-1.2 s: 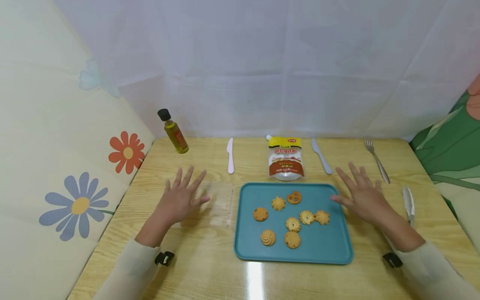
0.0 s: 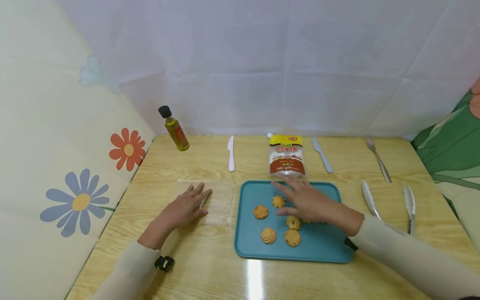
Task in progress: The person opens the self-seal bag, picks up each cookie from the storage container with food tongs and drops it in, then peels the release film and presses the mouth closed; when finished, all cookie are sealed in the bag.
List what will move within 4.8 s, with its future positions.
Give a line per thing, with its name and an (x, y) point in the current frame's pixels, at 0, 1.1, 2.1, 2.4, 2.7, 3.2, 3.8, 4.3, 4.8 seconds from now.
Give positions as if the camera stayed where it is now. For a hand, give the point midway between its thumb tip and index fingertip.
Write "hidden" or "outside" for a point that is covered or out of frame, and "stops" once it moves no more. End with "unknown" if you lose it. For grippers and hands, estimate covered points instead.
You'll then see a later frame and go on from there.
left hand: (195, 199) (196, 199) (190, 199) (190, 198) (190, 198) (191, 200) (188, 197) (186, 191) (181, 190)
right hand: (258, 196) (215, 215) unknown

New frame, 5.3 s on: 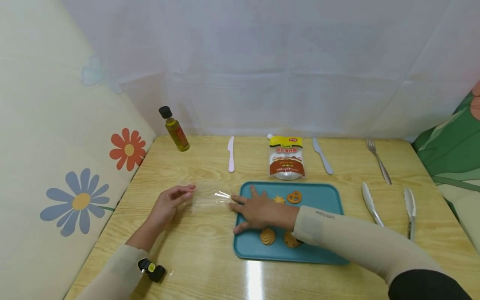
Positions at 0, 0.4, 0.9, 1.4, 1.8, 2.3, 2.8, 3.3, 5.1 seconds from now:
metal food tongs: (396, 226) (396, 226) (396, 226) (396, 226) (396, 226) (396, 226) (396, 226) (396, 230) (408, 223)

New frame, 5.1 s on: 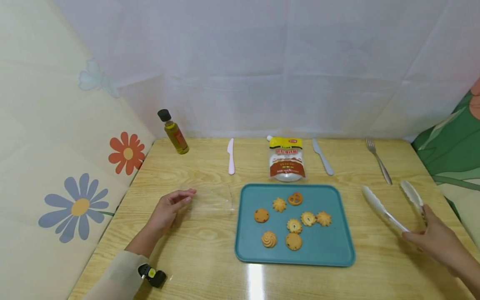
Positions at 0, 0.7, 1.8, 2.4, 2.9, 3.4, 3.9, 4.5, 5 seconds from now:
metal food tongs: (410, 223) (396, 212) (365, 219) (365, 222) (365, 222) (365, 221) (359, 215) (334, 204) (303, 197)
golden flower-shaped cookie: (323, 219) (323, 219) (323, 219) (323, 219) (323, 219) (323, 217) (319, 212) (295, 204) (267, 199)
right hand: (394, 215) (374, 203) (342, 215) (340, 220) (341, 220) (342, 219) (337, 213) (313, 203) (283, 195)

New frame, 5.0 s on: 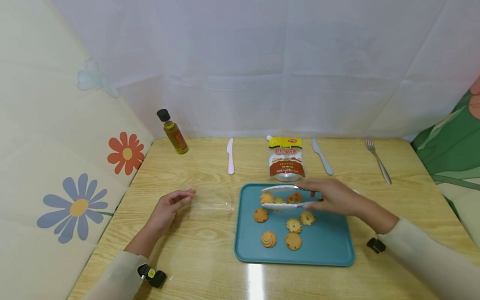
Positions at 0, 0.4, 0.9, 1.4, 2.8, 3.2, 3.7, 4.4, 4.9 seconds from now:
metal food tongs: (302, 197) (275, 195) (256, 194) (241, 196) (228, 202) (230, 202) (242, 201) (264, 203) (284, 207)
golden flower-shaped cookie: (267, 199) (241, 200) (224, 200) (210, 201) (199, 206) stops
right hand: (283, 195) (256, 193) (235, 193) (221, 195) (209, 200) (211, 200) (224, 200) (246, 202) (265, 207)

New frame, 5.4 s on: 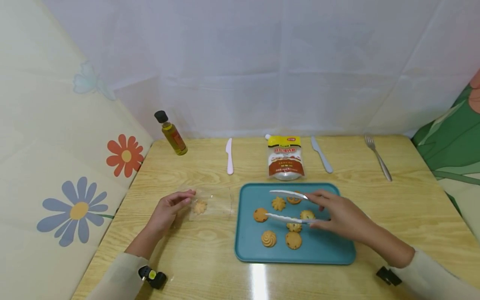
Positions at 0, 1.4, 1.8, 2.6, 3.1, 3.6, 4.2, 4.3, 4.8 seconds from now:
metal food tongs: (310, 210) (347, 225) (347, 224) (346, 221) (340, 214) (326, 208) (299, 202) (294, 201) (268, 199)
pale round cookie with dark specks: (307, 216) (307, 216) (308, 216) (308, 213) (302, 208) (287, 205) (262, 202) (258, 202) (235, 203)
right hand: (290, 208) (326, 222) (325, 222) (326, 220) (320, 214) (305, 208) (279, 202) (275, 201) (249, 199)

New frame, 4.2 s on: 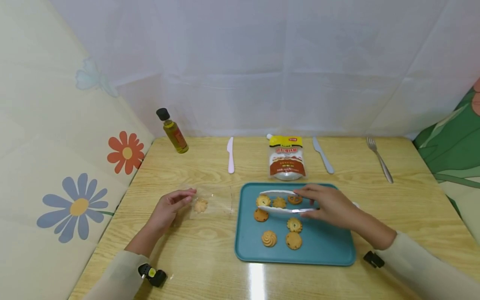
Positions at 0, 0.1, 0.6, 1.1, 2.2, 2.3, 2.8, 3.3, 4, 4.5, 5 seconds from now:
metal food tongs: (300, 203) (295, 202) (269, 199) (252, 198) (237, 201) (237, 201) (241, 201) (251, 200) (269, 203) (282, 208) (293, 213)
pale round cookie with dark specks: (263, 202) (259, 202) (235, 202) (220, 201) (207, 203) stops
right hand: (280, 202) (276, 201) (250, 199) (232, 197) (218, 199) (219, 199) (222, 199) (233, 199) (250, 203) (263, 209) (271, 212)

